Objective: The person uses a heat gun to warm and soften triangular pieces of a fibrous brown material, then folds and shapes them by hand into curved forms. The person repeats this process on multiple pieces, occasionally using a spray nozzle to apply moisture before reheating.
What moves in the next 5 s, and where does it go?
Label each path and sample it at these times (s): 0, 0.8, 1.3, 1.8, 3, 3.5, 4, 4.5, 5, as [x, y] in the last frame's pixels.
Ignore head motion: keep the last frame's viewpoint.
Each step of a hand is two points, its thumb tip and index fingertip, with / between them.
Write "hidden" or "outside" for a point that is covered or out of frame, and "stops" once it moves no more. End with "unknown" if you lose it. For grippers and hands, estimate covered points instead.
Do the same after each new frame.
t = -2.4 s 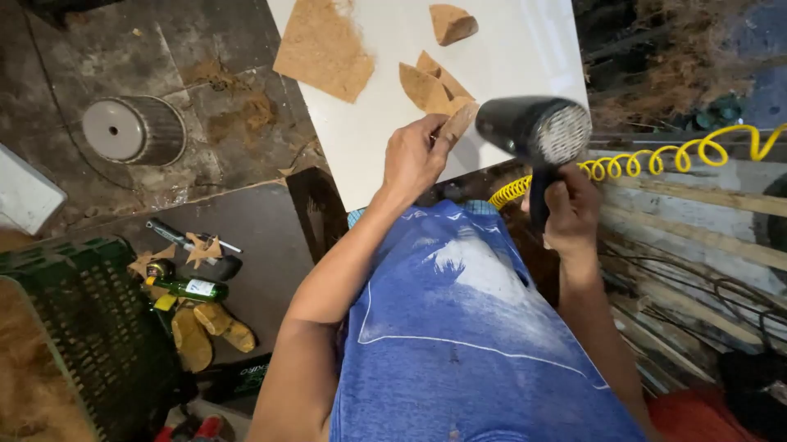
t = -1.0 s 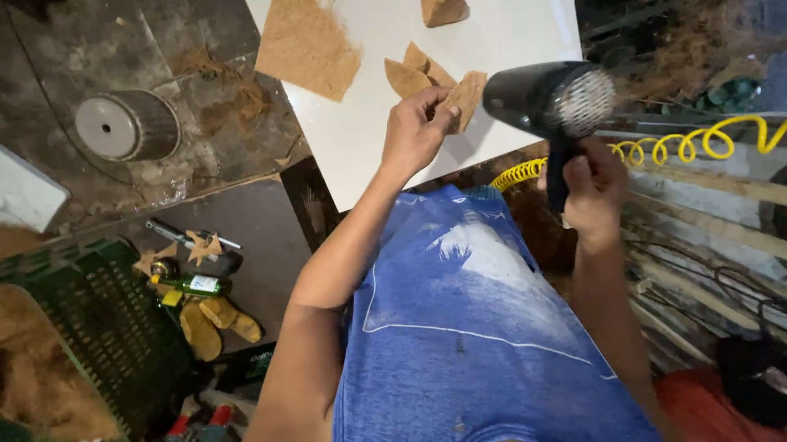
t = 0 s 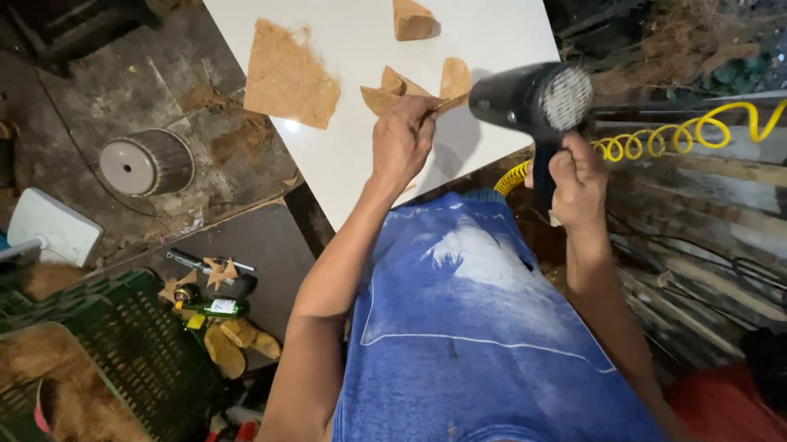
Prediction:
black hair dryer: [531, 101] [585, 46] [517, 50] [542, 45] stops
large semicircular brown fiber piece: [453, 83] [469, 45] [474, 59] [509, 73] [628, 66] [561, 17] [540, 30] [532, 58] [504, 54]
folded brown fiber piece: [414, 18] [414, 18] [414, 18] [414, 18] [425, 44] [460, 53] [448, 54] [446, 45] [439, 41]
left hand: [433, 117]/[440, 106] [445, 81]/[455, 76] [444, 85]/[454, 81] [466, 83]/[486, 82] [440, 51]/[446, 51] [486, 74]/[468, 84] [478, 85]/[465, 70] [472, 93]/[457, 59] [467, 84]/[434, 45]
right hand: [557, 148]/[534, 160] [564, 102]/[565, 97] [486, 102]/[501, 93] [504, 103]/[494, 88] [601, 105]/[604, 85] [548, 67]/[553, 49] [525, 87]/[541, 63] [507, 80]/[517, 44] [507, 73]/[511, 37]

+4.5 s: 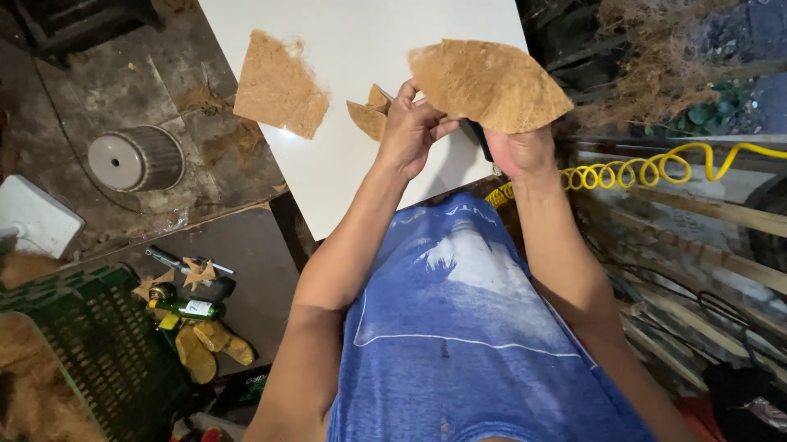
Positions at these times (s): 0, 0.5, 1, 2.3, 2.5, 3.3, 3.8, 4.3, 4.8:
large semicircular brown fiber piece: [498, 86] [473, 80] [461, 67] [453, 81] [447, 78] [440, 70] [435, 75] [445, 92] [411, 112]
folded brown fiber piece: [427, 68] [420, 63] [412, 58] [438, 35] [436, 31] [399, 46] [408, 37] [413, 50] [417, 61]
left hand: [444, 114]/[432, 81] [438, 105]/[412, 66] [442, 100]/[428, 96] [415, 90]/[421, 75] [421, 102]/[421, 91] [418, 98]/[413, 90] [410, 108]/[407, 90] [426, 111]/[413, 126] [413, 122]/[394, 95]
right hand: [473, 104]/[482, 72] [471, 98]/[476, 66] [465, 93]/[480, 85] [466, 96]/[470, 85] [460, 97]/[466, 84] [455, 98]/[464, 81] [452, 98]/[460, 86] [454, 98]/[466, 87] [467, 104]/[469, 98]

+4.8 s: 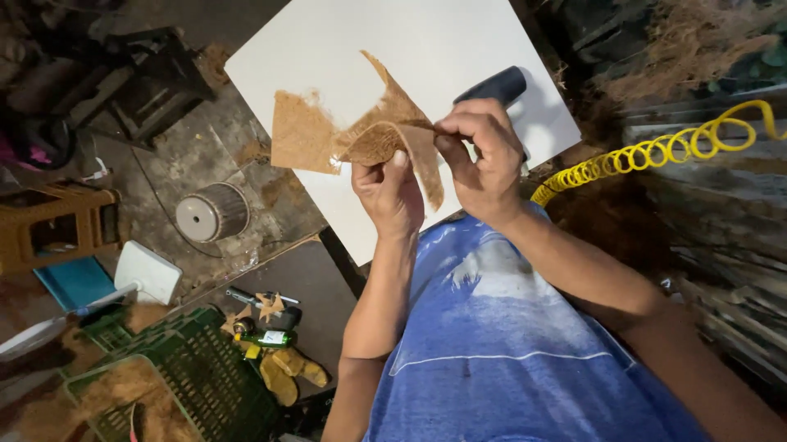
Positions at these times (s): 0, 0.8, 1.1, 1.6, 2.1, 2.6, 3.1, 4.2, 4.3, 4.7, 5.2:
large semicircular brown fiber piece: [396, 144] [399, 135] [403, 98] [458, 55] [457, 51] [472, 57] [471, 71] [448, 135] [441, 136] [434, 143] [429, 138]
folded brown fiber piece: [387, 101] [388, 95] [388, 58] [392, 71] [398, 75] [396, 73] [391, 81] [374, 135] [383, 127] stops
left hand: [404, 150]/[383, 130] [408, 145]/[395, 140] [413, 137]/[402, 132] [417, 118]/[421, 95] [427, 113]/[427, 95] [432, 111]/[431, 95] [424, 108]/[427, 92] [401, 173]/[396, 166] [385, 185]/[384, 161] [378, 158]/[378, 157] [374, 152]/[379, 157]
right hand: [441, 129]/[442, 122] [442, 118]/[447, 123] [451, 108]/[448, 104] [458, 97]/[456, 90] [460, 101]/[468, 100] [457, 105]/[459, 92] [449, 121]/[448, 94] [438, 148]/[437, 140] [438, 148]/[438, 143] [432, 151]/[441, 146] [441, 146]/[448, 142]

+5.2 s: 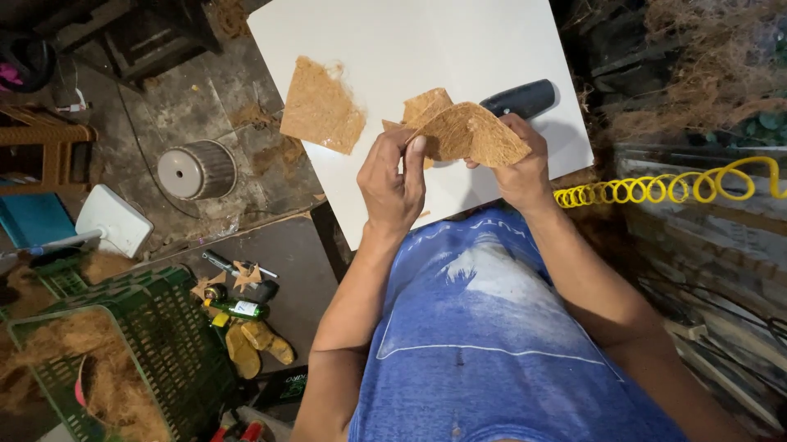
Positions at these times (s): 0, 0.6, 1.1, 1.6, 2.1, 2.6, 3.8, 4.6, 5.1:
large semicircular brown fiber piece: [470, 134] [493, 103] [473, 112] [451, 126] [440, 137] [438, 142] [438, 151] [472, 163] [452, 163]
folded brown fiber piece: [425, 108] [433, 123] [444, 159] [436, 174] [435, 179] [436, 184] [441, 189] [463, 186] [457, 194]
left hand: [417, 137]/[420, 144] [412, 132]/[390, 99] [432, 144]/[431, 116] [428, 158]/[427, 147] [417, 161]/[424, 156] [424, 168]/[432, 160] [429, 168]/[436, 166] [412, 182]/[422, 161] [414, 190]/[428, 183]
right hand: [475, 144]/[483, 141] [474, 143]/[475, 132] [480, 161]/[484, 158] [471, 163]/[470, 143] [476, 156]/[465, 152] [457, 158]/[452, 154] [468, 157]/[457, 148] [500, 138]/[498, 116] [461, 135]/[462, 117]

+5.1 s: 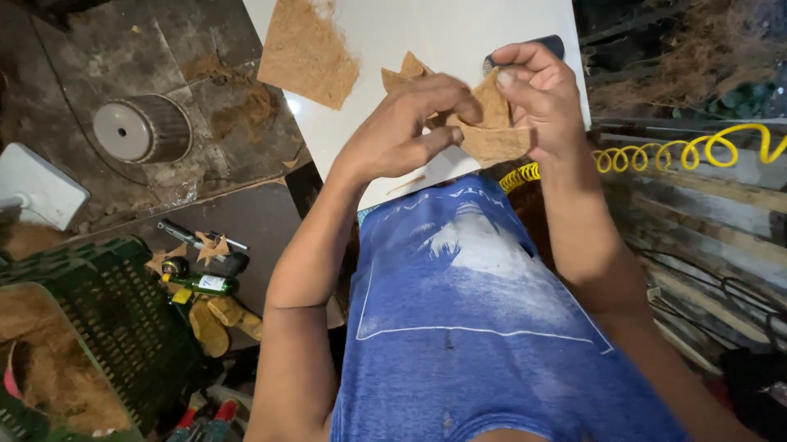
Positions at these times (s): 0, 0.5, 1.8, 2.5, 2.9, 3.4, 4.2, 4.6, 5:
large semicircular brown fiber piece: [492, 108] [440, 72] [458, 123] [471, 83] [459, 68] [459, 67] [457, 63] [431, 86] [387, 111]
folded brown fiber piece: [494, 144] [457, 112] [473, 114] [418, 76] [411, 86] [407, 100] [436, 185] [393, 213] [314, 248]
left hand: [454, 135]/[471, 128] [425, 107]/[421, 90] [451, 151]/[447, 128] [433, 134]/[428, 135] [434, 131]/[426, 131] [441, 141]/[443, 132] [448, 140]/[454, 122] [432, 146]/[430, 138] [397, 163]/[397, 159]
right hand: [497, 78]/[498, 57] [491, 116]/[490, 101] [464, 141]/[471, 126] [520, 119]/[526, 113] [449, 129]/[453, 115] [460, 115]/[458, 119] [479, 116]/[478, 121] [449, 136]/[452, 130] [416, 149]/[414, 157]

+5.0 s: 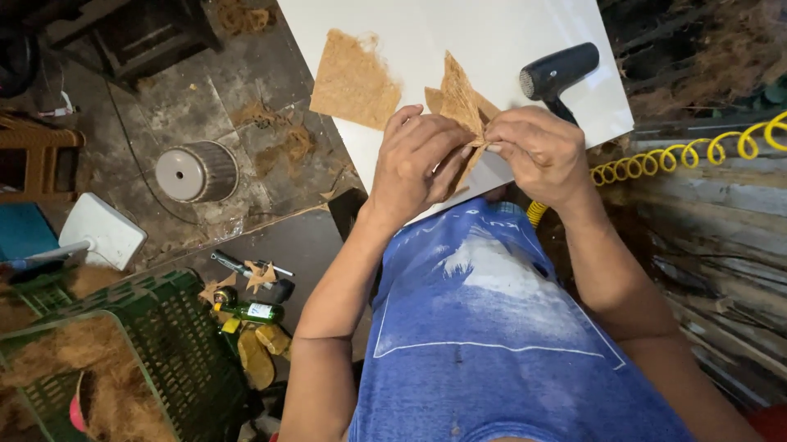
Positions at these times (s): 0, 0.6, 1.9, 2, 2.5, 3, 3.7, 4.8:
large semicircular brown fiber piece: [460, 98] [493, 77] [469, 125] [464, 108] [462, 103] [464, 90] [491, 92] [498, 69]
folded brown fiber piece: [465, 162] [455, 148] [456, 167] [437, 164] [385, 122] [359, 102] stops
curled brown fiber piece: [437, 99] [437, 99] [437, 99] [437, 99] [437, 99] [434, 94] [431, 85] [434, 32]
left hand: [472, 147]/[472, 142] [442, 149]/[422, 134] [459, 157]/[449, 153] [434, 159]/[430, 154] [403, 145]/[391, 153] [402, 162]/[402, 147] [395, 92]/[414, 85] [459, 67]/[463, 68]
right hand: [488, 132]/[487, 141] [500, 119]/[503, 122] [495, 128]/[482, 116] [496, 121]/[487, 100] [486, 116]/[486, 97] [497, 97]/[495, 80] [522, 92]/[520, 71] [531, 51]/[545, 37]

